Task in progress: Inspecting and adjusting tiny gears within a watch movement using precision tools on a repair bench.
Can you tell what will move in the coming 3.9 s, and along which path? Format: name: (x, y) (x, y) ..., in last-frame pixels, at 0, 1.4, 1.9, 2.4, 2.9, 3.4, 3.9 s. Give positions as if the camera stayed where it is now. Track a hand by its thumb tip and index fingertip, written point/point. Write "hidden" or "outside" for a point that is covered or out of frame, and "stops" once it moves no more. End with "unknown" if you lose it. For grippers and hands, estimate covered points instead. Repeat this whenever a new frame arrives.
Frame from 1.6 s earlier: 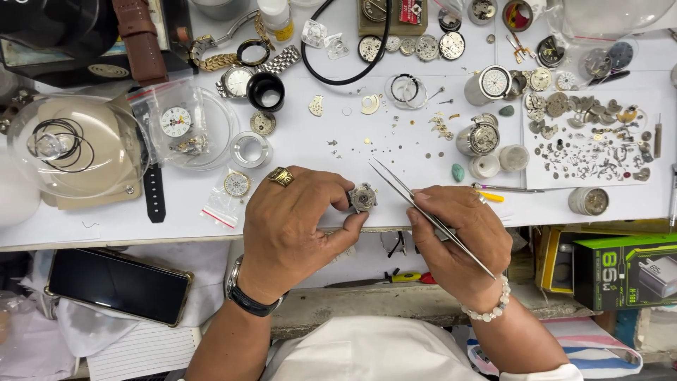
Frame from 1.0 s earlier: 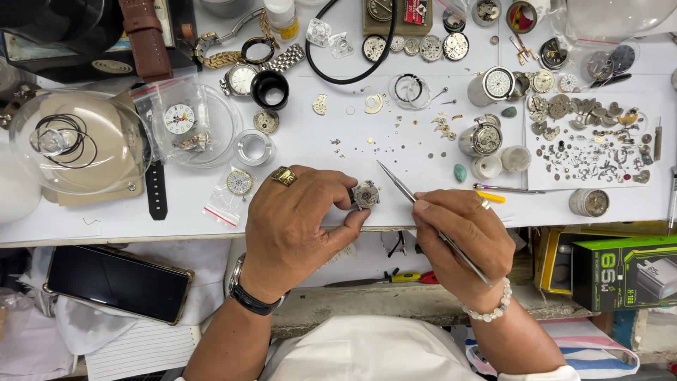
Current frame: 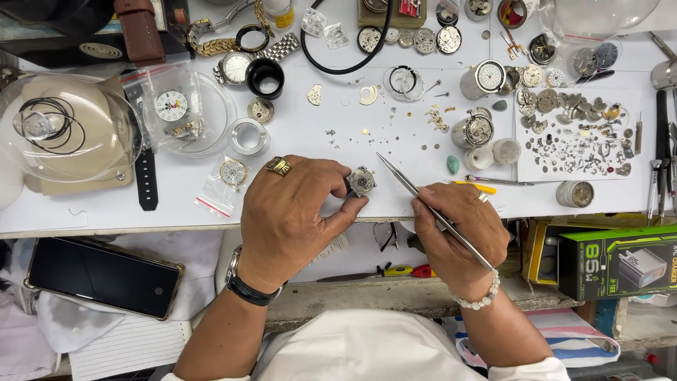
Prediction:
steel tweezers: (435, 213) (433, 234) (435, 234) (435, 235) (436, 210) (415, 199) (429, 241)
right hand: (421, 198)/(424, 197) (420, 222)/(425, 224) (418, 223)/(426, 223) (420, 223)/(427, 223) (424, 198)/(425, 193) (405, 189)/(405, 187) (421, 234)/(425, 232)

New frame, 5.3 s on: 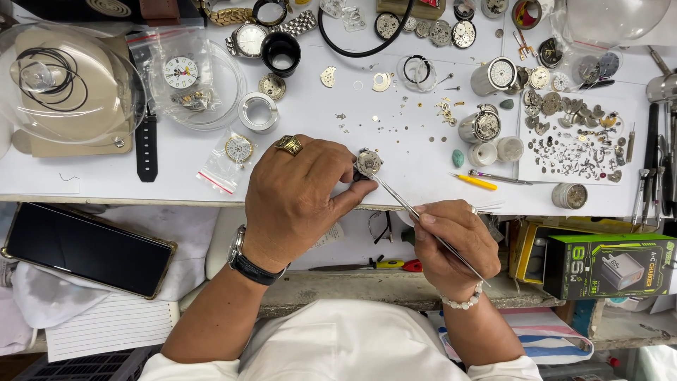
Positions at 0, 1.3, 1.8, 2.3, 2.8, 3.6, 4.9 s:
steel tweezers: (429, 228) (431, 228) (448, 213) (433, 194) (435, 194) (404, 152) (449, 233)
left hand: (377, 175)/(340, 177) (378, 175)/(341, 178) (384, 180)/(345, 176) (352, 180)/(343, 170) (354, 180)/(342, 169) (347, 186)/(335, 177) (364, 179)/(340, 175)
right hand: (421, 219)/(426, 222) (420, 218)/(424, 221) (435, 199)/(440, 194) (423, 182)/(425, 182) (425, 182)/(426, 179) (389, 143)/(392, 136) (433, 221)/(439, 216)

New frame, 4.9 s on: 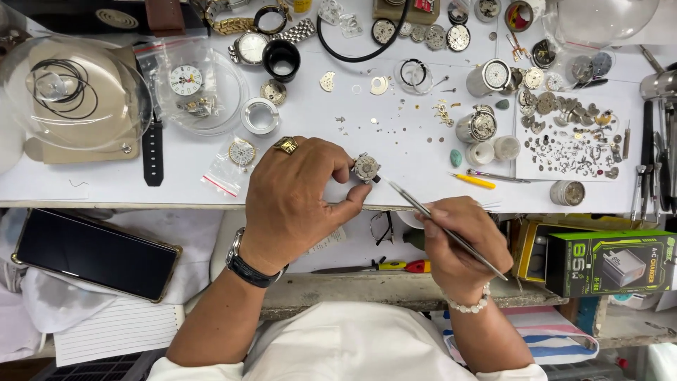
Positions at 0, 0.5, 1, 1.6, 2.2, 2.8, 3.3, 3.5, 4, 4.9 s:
watch movement in small black holder: (366, 167) (365, 166) (366, 166) (366, 166) (365, 166) (368, 165) (376, 166) (382, 167) (381, 171) (380, 173)
steel tweezers: (447, 231) (438, 228) (436, 227) (436, 228) (435, 230) (453, 227) (579, 232) (549, 225) (483, 211) (483, 211)
left hand: (362, 180)/(339, 176) (363, 179)/(340, 175) (362, 179)/(339, 175) (363, 179)/(338, 175) (365, 179)/(338, 175) (362, 176)/(344, 170) (375, 186)/(356, 163) (370, 182)/(364, 161) (384, 189)/(368, 164) (374, 184)/(359, 167)
right hand: (431, 219)/(437, 215) (424, 220)/(427, 218) (423, 220)/(427, 219) (422, 218)/(426, 219) (422, 219)/(425, 220) (444, 230)/(447, 216) (538, 213)/(548, 208) (501, 211)/(483, 196) (492, 183)/(494, 171) (492, 174)/(493, 165)

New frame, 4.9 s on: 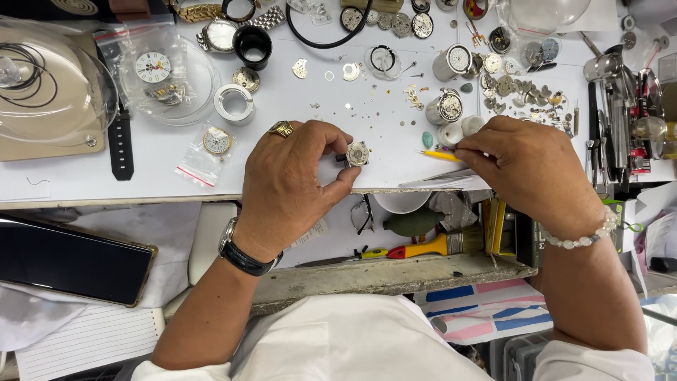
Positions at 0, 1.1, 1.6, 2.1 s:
right hand: (461, 153)/(462, 145) (388, 166)/(428, 158) (376, 161)/(407, 152) (371, 160)/(401, 151)

